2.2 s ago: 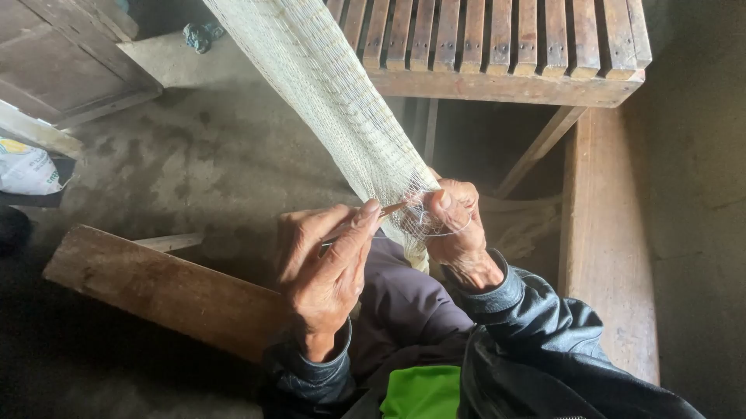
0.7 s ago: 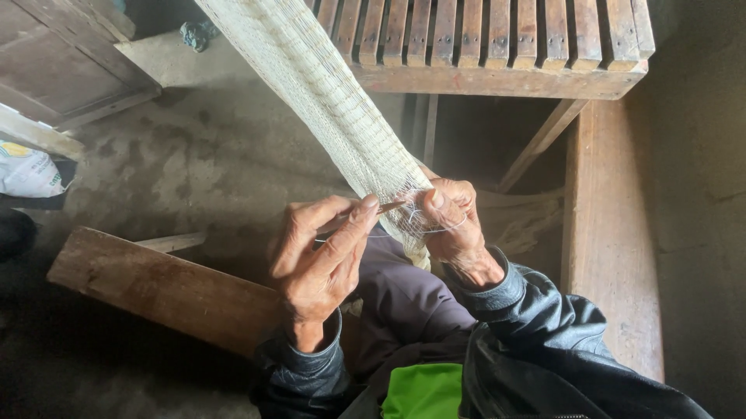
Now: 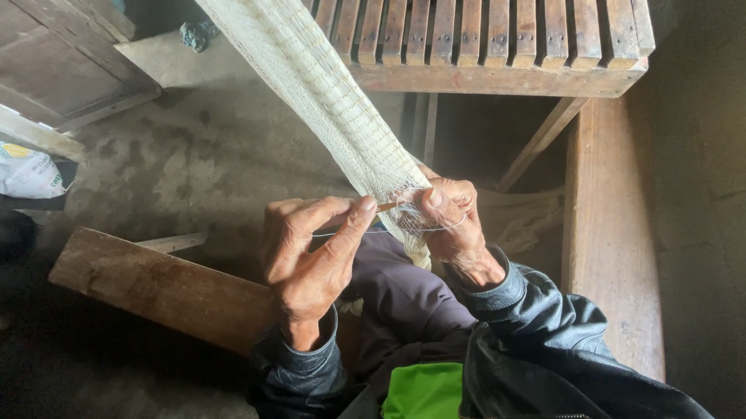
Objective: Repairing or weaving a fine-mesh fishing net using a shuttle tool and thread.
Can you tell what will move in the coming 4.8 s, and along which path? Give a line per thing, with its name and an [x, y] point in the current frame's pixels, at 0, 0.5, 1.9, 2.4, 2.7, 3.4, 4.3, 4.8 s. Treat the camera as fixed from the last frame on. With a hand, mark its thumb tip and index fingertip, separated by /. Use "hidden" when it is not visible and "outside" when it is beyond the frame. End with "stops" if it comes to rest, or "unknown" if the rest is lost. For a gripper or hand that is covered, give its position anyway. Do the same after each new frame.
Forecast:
white fine-mesh fishing net: [340, 114] [339, 113] [332, 132] [338, 117] [329, 120] [328, 115] [316, 122] [325, 121]
wooden netting shuttle with thread: [352, 215] [351, 229] [714, 414] [438, 329] [339, 246] [373, 239] [423, 267] [451, 284]
left hand: [365, 217]/[376, 208] [362, 225]/[367, 212] outside [421, 331]/[444, 323] [361, 255]/[361, 240] [385, 270]/[387, 256] [410, 285]/[428, 262] [450, 303]/[467, 262]
right hand: [426, 193]/[403, 194] [426, 197]/[404, 195] [377, 221]/[372, 188] [421, 177]/[411, 211] [441, 155]/[379, 223] [519, 237]/[393, 193] [428, 242]/[383, 200] [423, 221]/[382, 178]

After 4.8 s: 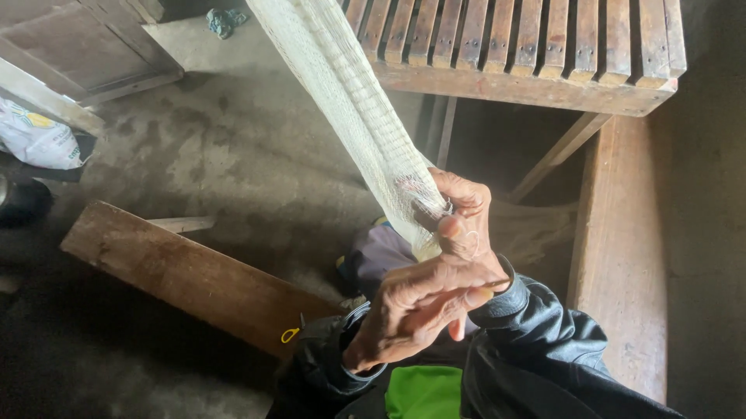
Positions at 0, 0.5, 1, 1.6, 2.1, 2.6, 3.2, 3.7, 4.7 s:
wooden netting shuttle with thread: [472, 287] [334, 237] [353, 195] [357, 191] [358, 191] [360, 190] stops
left hand: [470, 307]/[490, 268] [353, 239]/[351, 221] [367, 192]/[373, 182] [367, 187]/[374, 176] [366, 186]/[373, 178] [370, 185]/[377, 177] stops
right hand: [453, 222]/[413, 176] [490, 194]/[404, 193] [484, 179]/[400, 196] [484, 181]/[402, 188] [472, 168]/[439, 216] [475, 169]/[402, 176] [475, 168]/[403, 191] [478, 173]/[400, 179] [475, 171]/[399, 175]

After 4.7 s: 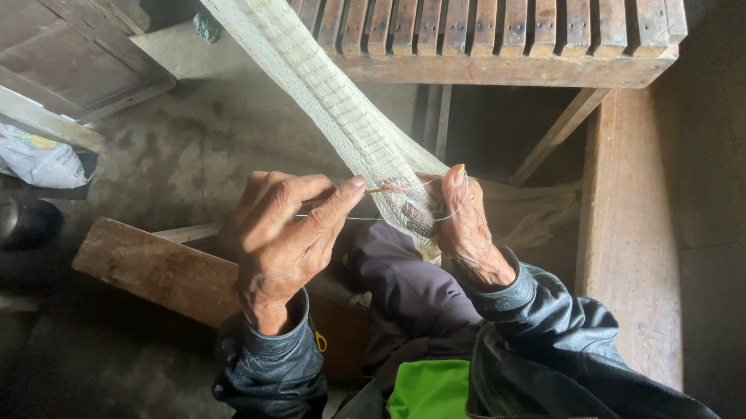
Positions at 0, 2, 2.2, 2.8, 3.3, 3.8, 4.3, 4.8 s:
wooden netting shuttle with thread: [343, 196] [303, 347] [298, 377] [286, 340] [291, 279] [345, 238] [364, 264] [377, 269]
left hand: [354, 191]/[358, 182] [222, 367]/[218, 357] [230, 411]/[237, 418] [229, 354]/[258, 355] [311, 264]/[325, 263] [398, 209]/[383, 197] [413, 234]/[403, 232] [423, 242]/[414, 239]
right hand: [457, 167]/[382, 176] [431, 178]/[420, 219] [433, 176]/[415, 211] [436, 181]/[429, 217] [431, 185]/[440, 214] [423, 190]/[406, 191] [419, 196]/[404, 191] [413, 196]/[400, 190]

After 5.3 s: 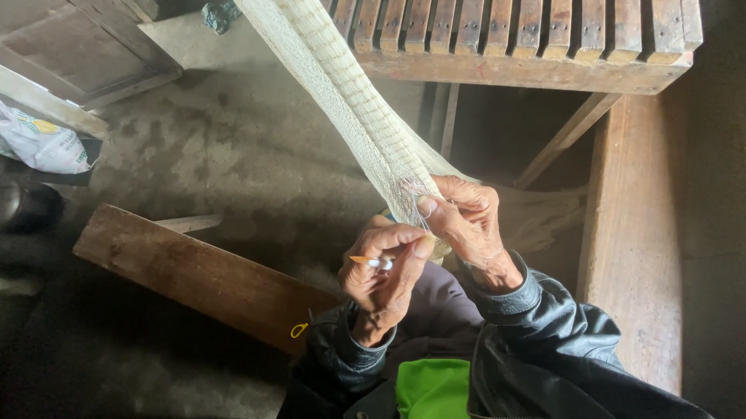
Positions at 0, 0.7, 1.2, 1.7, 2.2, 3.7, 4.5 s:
wooden netting shuttle with thread: [375, 263] [396, 278] [405, 316] [430, 355] [513, 370] [381, 260] [384, 294]
left hand: [426, 242]/[420, 237] [434, 273]/[430, 264] [447, 321]/[454, 322] [472, 396]/[485, 391] [542, 402]/[556, 399] [423, 243]/[403, 221] [420, 273]/[414, 264]
right hand: [414, 200]/[406, 184] [424, 200]/[410, 179] [422, 202]/[411, 181] [422, 201]/[410, 180] [430, 201]/[419, 185] [419, 203]/[406, 186] [429, 200]/[417, 184]

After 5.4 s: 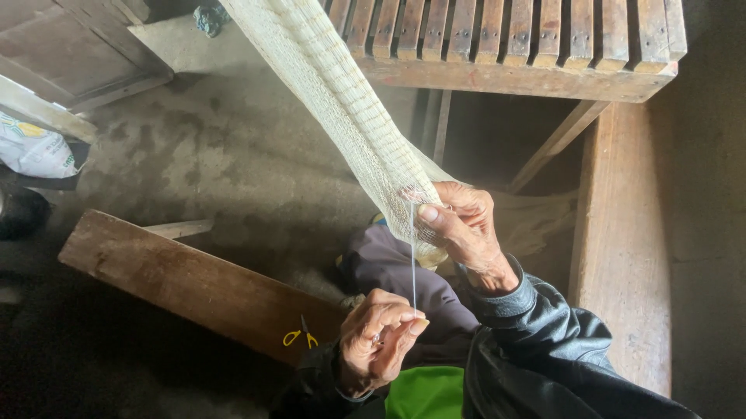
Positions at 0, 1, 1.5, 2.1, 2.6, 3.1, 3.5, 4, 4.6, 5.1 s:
wooden netting shuttle with thread: [378, 339] [396, 346] hidden hidden hidden [416, 333] [414, 332] [406, 330] [364, 327] [318, 255]
left hand: [418, 320]/[411, 312] [438, 333]/[431, 327] [436, 329]/[427, 321] [449, 326]/[442, 320] [452, 326]/[445, 321] [457, 326]/[448, 319] [456, 325]/[441, 300] [451, 320]/[445, 313] [402, 290]/[404, 283] [329, 250]/[351, 244]
right hand: [423, 210]/[406, 196] [419, 215]/[409, 202] [416, 209]/[418, 207] [417, 212]/[424, 203] [422, 212]/[429, 206] [424, 204]/[427, 197] [423, 197]/[427, 184] [417, 195]/[420, 198] [414, 203]/[414, 195] [414, 203]/[412, 203]

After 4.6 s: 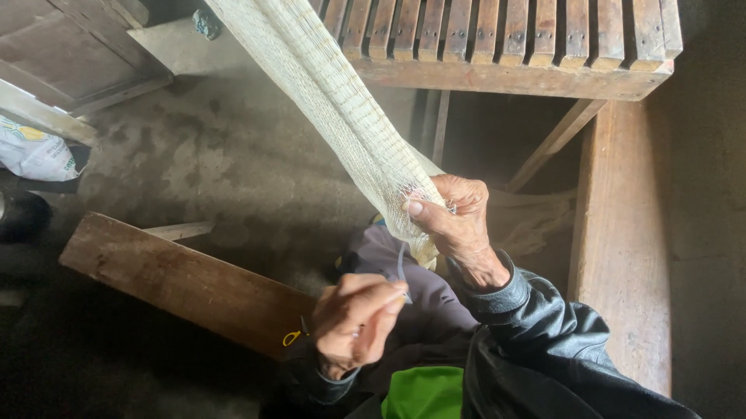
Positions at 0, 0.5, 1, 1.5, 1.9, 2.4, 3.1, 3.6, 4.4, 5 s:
wooden netting shuttle with thread: [359, 331] [311, 259] [340, 207] [347, 208] [350, 209] [351, 216] [343, 204] [346, 205] [341, 206] [347, 203]
left hand: [397, 293]/[398, 286] [323, 254]/[345, 247] [354, 210]/[349, 191] [362, 200]/[362, 192] [367, 203]/[364, 194] [369, 211]/[365, 203] [364, 197]/[361, 190] [367, 200]/[366, 194] [362, 197]/[360, 193] [369, 194]/[366, 189]

